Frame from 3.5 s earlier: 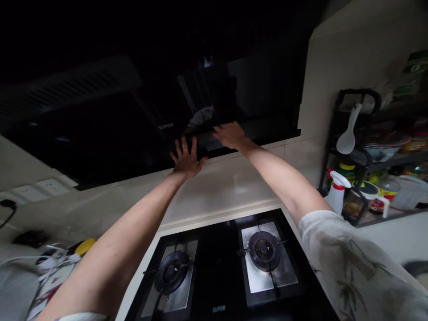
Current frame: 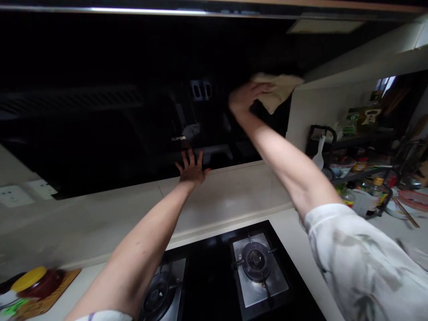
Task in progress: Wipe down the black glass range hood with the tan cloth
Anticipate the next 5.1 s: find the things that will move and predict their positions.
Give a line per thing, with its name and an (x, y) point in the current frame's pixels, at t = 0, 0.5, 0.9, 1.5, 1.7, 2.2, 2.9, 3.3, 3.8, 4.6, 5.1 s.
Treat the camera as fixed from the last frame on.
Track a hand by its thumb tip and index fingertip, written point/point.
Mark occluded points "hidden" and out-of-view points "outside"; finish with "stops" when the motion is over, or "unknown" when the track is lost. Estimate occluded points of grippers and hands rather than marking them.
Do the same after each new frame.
tan cloth: (276, 90) (266, 89) (242, 96) (207, 107) (229, 105) (232, 108) (217, 99) (209, 112) (203, 114) (251, 97) (268, 91)
right hand: (243, 83)/(247, 94) (255, 93)/(250, 99) unknown

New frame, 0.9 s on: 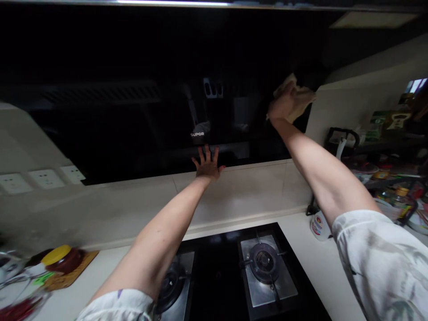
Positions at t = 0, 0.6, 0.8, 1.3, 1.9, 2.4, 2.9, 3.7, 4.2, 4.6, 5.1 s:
tan cloth: (261, 95) (226, 105) (247, 103) (250, 106) (236, 97) (227, 109) (221, 111) (270, 96) (288, 91) (289, 107) (226, 120)

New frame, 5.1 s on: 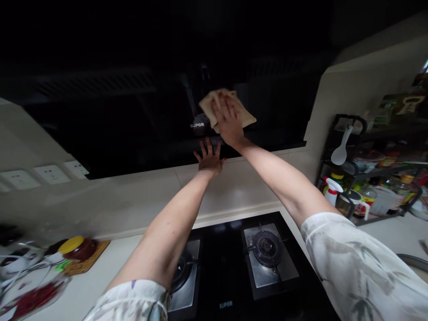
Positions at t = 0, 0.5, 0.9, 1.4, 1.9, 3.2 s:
tan cloth: (226, 109) (244, 123) (198, 107) (167, 91) (156, 86) hidden
left hand: (224, 158)/(217, 142) (207, 164)/(208, 148) (164, 163)/(160, 148) (170, 163)/(167, 147) stops
right hand: (222, 120)/(212, 103) (238, 137)/(225, 128) (191, 124)/(182, 109) (167, 102)/(151, 94) (147, 98)/(137, 92) unknown

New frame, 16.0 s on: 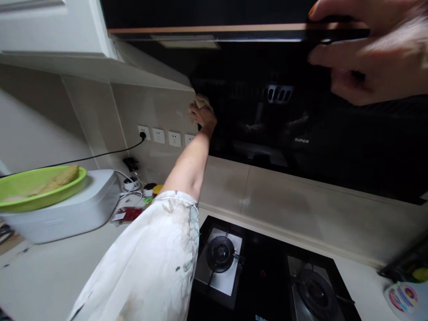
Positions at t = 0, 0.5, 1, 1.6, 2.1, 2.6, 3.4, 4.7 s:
tan cloth: hidden (230, 109) (313, 127) (223, 119) (131, 83) (125, 21) (214, 27) outside

